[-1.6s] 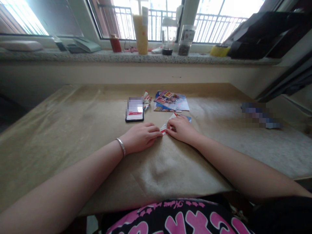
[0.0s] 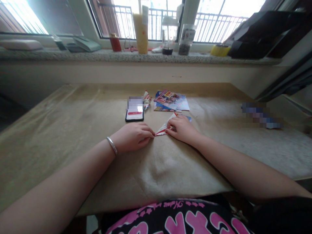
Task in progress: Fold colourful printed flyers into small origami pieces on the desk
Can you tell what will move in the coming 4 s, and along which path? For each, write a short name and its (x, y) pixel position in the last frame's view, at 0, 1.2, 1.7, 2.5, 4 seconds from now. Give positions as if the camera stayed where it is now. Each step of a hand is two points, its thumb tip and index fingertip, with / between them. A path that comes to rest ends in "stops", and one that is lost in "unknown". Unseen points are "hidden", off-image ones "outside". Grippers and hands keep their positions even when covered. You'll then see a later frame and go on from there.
left hand: (150, 138)/(154, 140) (153, 138)/(159, 135) (153, 136)/(158, 134) (151, 136)/(154, 135) (153, 138)/(159, 135)
right hand: (165, 131)/(169, 130) (164, 133)/(159, 134) (164, 134)/(157, 134) (168, 134)/(164, 134) (174, 129)/(172, 132)

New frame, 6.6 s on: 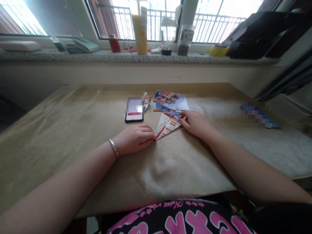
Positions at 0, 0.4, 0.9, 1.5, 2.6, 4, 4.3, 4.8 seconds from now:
left hand: (153, 140)/(156, 142) (155, 140)/(161, 142) (153, 141)/(162, 136) (154, 141)/(162, 136) (157, 142)/(165, 137) (157, 145)/(167, 140) (157, 143)/(163, 142) (158, 141)/(167, 135)
right hand: (181, 119)/(180, 115) (173, 124)/(169, 119) (173, 122)/(168, 120) (180, 117)/(175, 121) (176, 126)/(177, 128) (172, 123)/(176, 127) (170, 123)/(174, 126) (170, 123)/(173, 124)

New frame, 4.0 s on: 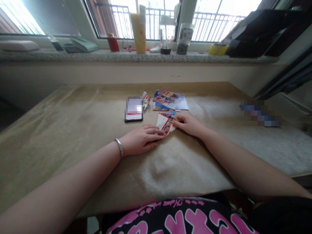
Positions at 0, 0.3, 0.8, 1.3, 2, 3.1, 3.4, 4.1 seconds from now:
left hand: (157, 144)/(166, 140) (157, 142)/(163, 141) (158, 140)/(166, 134) (160, 140)/(167, 136) (163, 140)/(169, 134) (161, 146)/(164, 140) (159, 147)/(163, 141) (157, 146)/(161, 141)
right hand: (171, 123)/(176, 127) (169, 122)/(174, 126) (170, 122)/(172, 123) (172, 122)/(171, 122) (172, 123)/(171, 123) (173, 134)/(166, 137) (173, 135)/(166, 137) (174, 138)/(163, 138)

